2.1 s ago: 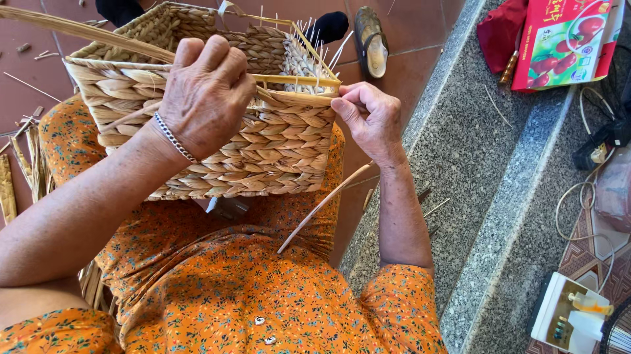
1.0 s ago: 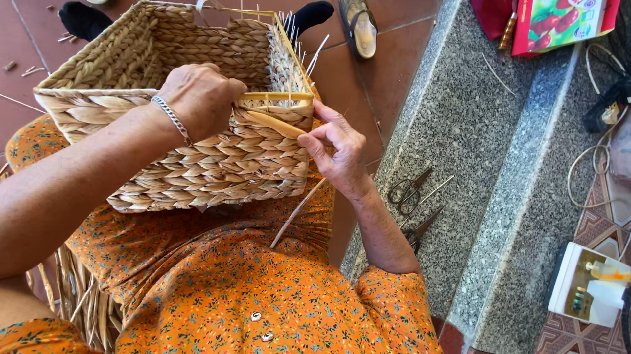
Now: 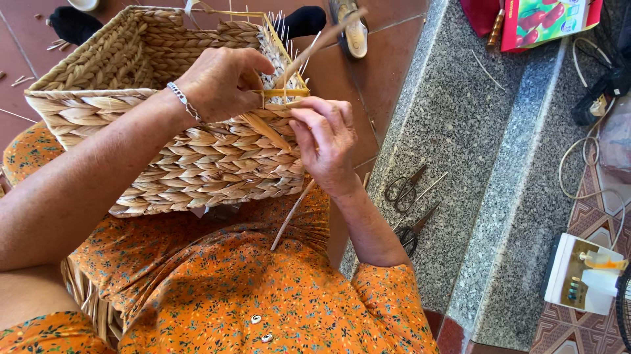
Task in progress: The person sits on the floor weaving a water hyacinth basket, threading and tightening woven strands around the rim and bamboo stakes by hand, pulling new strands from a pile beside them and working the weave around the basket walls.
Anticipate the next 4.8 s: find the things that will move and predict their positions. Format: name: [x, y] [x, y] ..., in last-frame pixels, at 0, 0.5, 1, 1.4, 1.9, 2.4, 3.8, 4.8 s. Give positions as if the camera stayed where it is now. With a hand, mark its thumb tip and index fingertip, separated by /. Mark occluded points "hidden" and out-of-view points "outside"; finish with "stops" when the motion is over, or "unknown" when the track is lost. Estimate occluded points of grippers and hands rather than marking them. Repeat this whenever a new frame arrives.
flat water hyacinth strand: [266, 131] [267, 127] [263, 121] [262, 111] [268, 119] [273, 127] [276, 101] [295, 110]
left hand: [254, 98]/[268, 70] [267, 79]/[267, 65] [284, 42]/[283, 46] [252, 88]/[254, 80] [258, 84]/[264, 77] [250, 88]/[256, 77] [257, 122]/[261, 111] [258, 92]/[271, 76]
right hand: [290, 121]/[297, 112] [284, 103]/[276, 81] [270, 98]/[265, 85] [268, 92]/[257, 86] [274, 122]/[262, 111] [305, 116]/[321, 115] [283, 103]/[309, 105] [322, 120]/[338, 107]

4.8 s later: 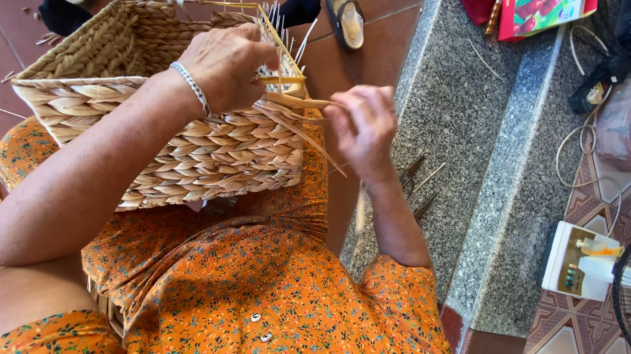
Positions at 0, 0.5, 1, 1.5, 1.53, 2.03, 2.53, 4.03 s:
woven water hyacinth basket: [173, 113] [173, 109] [173, 108] [174, 108] [174, 108] [173, 110] [237, 93] [169, 103]
flat water hyacinth strand: [294, 101] [297, 105] [295, 90] [282, 96] [283, 97] [290, 89] hidden hidden
slender water hyacinth strand: [361, 206] [377, 216] [356, 197] stops
left hand: [256, 83]/[268, 67] [263, 107]/[286, 83] [284, 108]/[285, 86] [274, 108]/[265, 103] [275, 102]/[264, 97] [284, 68]/[278, 45] outside [190, 196]/[190, 170]
right hand: [321, 111]/[337, 97] [311, 126]/[315, 114] [307, 86]/[310, 72] [293, 96]/[307, 101] [295, 99]/[307, 104] [309, 93]/[315, 93] [355, 55]/[359, 56] [337, 107]/[313, 102]

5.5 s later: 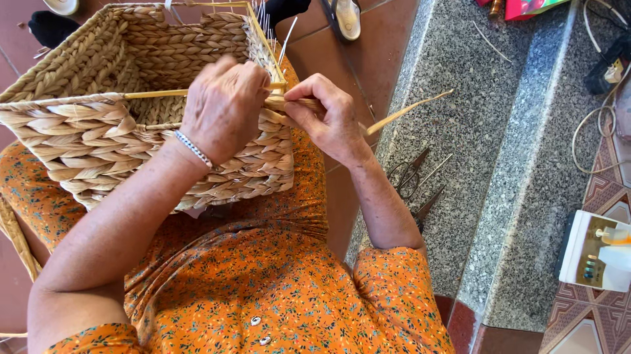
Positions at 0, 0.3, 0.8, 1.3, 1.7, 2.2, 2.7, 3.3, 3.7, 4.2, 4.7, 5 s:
slender water hyacinth strand: [276, 117] [297, 125] [346, 124] [260, 42] [279, 37] [357, 77] [289, 113] [236, 83] [220, 89] [199, 96] [194, 93] [286, 83]
long tapered water hyacinth strand: [385, 121] [381, 119] [386, 119] [386, 118] [390, 128] [383, 151] [373, 132] stops
left hand: [262, 90]/[261, 87] [265, 91]/[258, 77] [271, 93]/[261, 91] [268, 97]/[272, 76] [248, 80]/[267, 73] [264, 93]/[277, 89] [230, 70]/[217, 66] [233, 75]/[257, 65] [258, 88]/[269, 87] [261, 87]/[256, 83] [259, 94]/[270, 90] [262, 84]/[265, 76]
right hand: [281, 103]/[291, 92] [295, 132]/[306, 121] [405, 134]/[415, 132] [278, 118]/[280, 104] [280, 115]/[280, 100] [280, 107]/[278, 96] [277, 108]/[279, 92] [278, 111]/[266, 99] [297, 94]/[288, 86] [290, 96]/[280, 87] [286, 91]/[281, 82] [306, 82]/[303, 83]

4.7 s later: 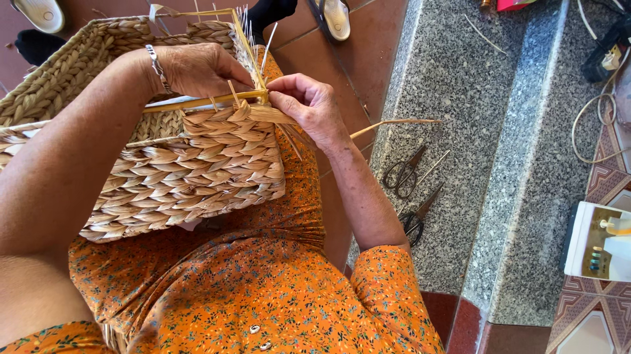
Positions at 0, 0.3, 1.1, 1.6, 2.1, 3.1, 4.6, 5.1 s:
woven water hyacinth basket: [158, 128] [160, 129] [152, 125] [155, 127] [160, 128] [153, 127] [120, 121] [74, 126]
slender water hyacinth strand: [182, 100] [276, 86] [318, 121] [316, 149] [333, 126] [335, 109] [265, 82] [85, 86]
long tapered water hyacinth strand: [362, 132] [362, 132] [355, 144] [354, 147] [353, 149] [357, 152] [364, 97] [114, 159]
left hand: [248, 98]/[259, 94] [250, 88]/[253, 80] [252, 121]/[247, 104] [253, 112]/[252, 89] [251, 114]/[255, 101] [260, 105]/[255, 97] [224, 74]/[206, 79] outside
right hand: [274, 94]/[269, 85] [295, 83]/[292, 85] [459, 143]/[435, 153] [409, 175]/[398, 186] [451, 122]/[437, 133] [441, 121]/[458, 116] [285, 88]/[290, 99] [223, 78]/[238, 80]

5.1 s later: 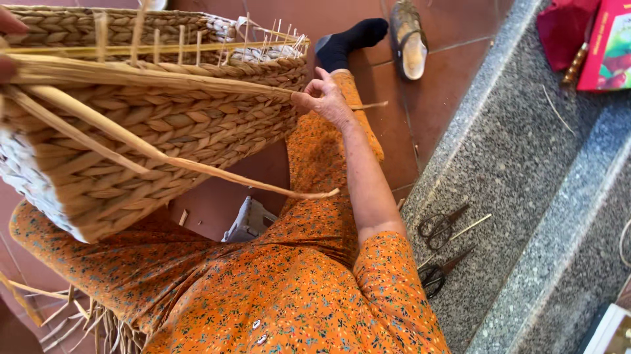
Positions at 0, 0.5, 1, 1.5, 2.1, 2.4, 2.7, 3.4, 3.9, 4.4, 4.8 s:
woven water hyacinth basket: [148, 113] [121, 105] [265, 96] [276, 86] [273, 85] [270, 84] [274, 83] stops
slender water hyacinth strand: [168, 79] [123, 50] [244, 89] [262, 84] [302, 88] [303, 81] [316, 106] [313, 112] [318, 99] [323, 93] [328, 100]
long tapered water hyacinth strand: [182, 163] [124, 150] [220, 181] [243, 170] [252, 176] [253, 172] [251, 173] [253, 174] [264, 184] [274, 161] [299, 159]
left hand: [78, 36]/[82, 45] outside [118, 91]/[126, 84] [155, 83]/[146, 72] [180, 102]/[187, 83] [200, 110]/[193, 91] [191, 95]/[178, 81] [192, 89]/[188, 85] [201, 92]/[193, 81] [204, 89]/[197, 80] [196, 90]/[193, 77]
right hand: [288, 92]/[300, 96] [272, 47]/[285, 59] [361, 82]/[381, 90] [374, 81]/[393, 78] [222, 97]/[222, 88] [198, 79]/[198, 72] [223, 83]/[226, 76] [212, 105]/[233, 109] [177, 131]/[196, 106] [197, 98]/[191, 85] [210, 85]/[221, 79]

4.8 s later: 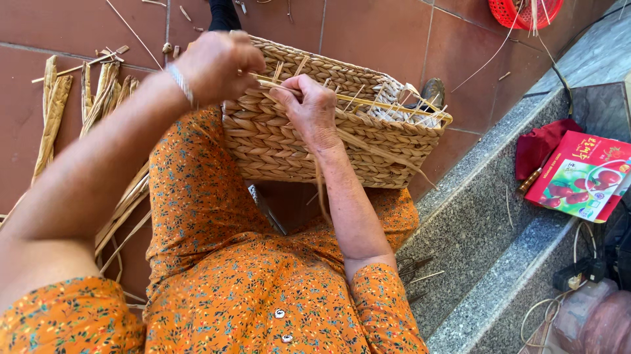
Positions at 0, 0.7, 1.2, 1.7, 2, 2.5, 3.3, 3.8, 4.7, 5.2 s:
woven water hyacinth basket: [330, 114] [333, 115] [333, 117] [332, 114] [331, 116] [332, 119] [328, 112] [312, 97] [319, 107] [319, 107]
slender water hyacinth strand: [365, 146] [370, 154] [365, 159] [372, 164] [370, 165] [370, 170] [372, 168] [284, 96] [297, 125] [297, 125]
long tapered water hyacinth strand: [319, 182] [308, 158] [365, 105] [372, 119] [365, 124] [366, 153] [376, 142] [363, 110] [332, 112] [332, 112]
pale water hyacinth strand: hidden hidden hidden hidden hidden hidden hidden hidden [129, 120] [280, 170]
left hand: [257, 87]/[259, 74] [258, 76]/[254, 66] [258, 99]/[271, 85] [258, 99]/[265, 91] [255, 105]/[260, 98] [266, 76]/[263, 68] [217, 30]/[219, 21] [115, 130]/[115, 123] [108, 126]/[107, 125] [236, 195]/[234, 189]
right hand: [272, 88]/[282, 87] [272, 91]/[271, 76] [266, 106]/[266, 97] [277, 89]/[293, 80] [270, 87]/[291, 94] [291, 102]/[306, 112] [310, 110]/[318, 98] [310, 92]/[310, 80] [247, 131]/[244, 122] [363, 123]/[351, 125]

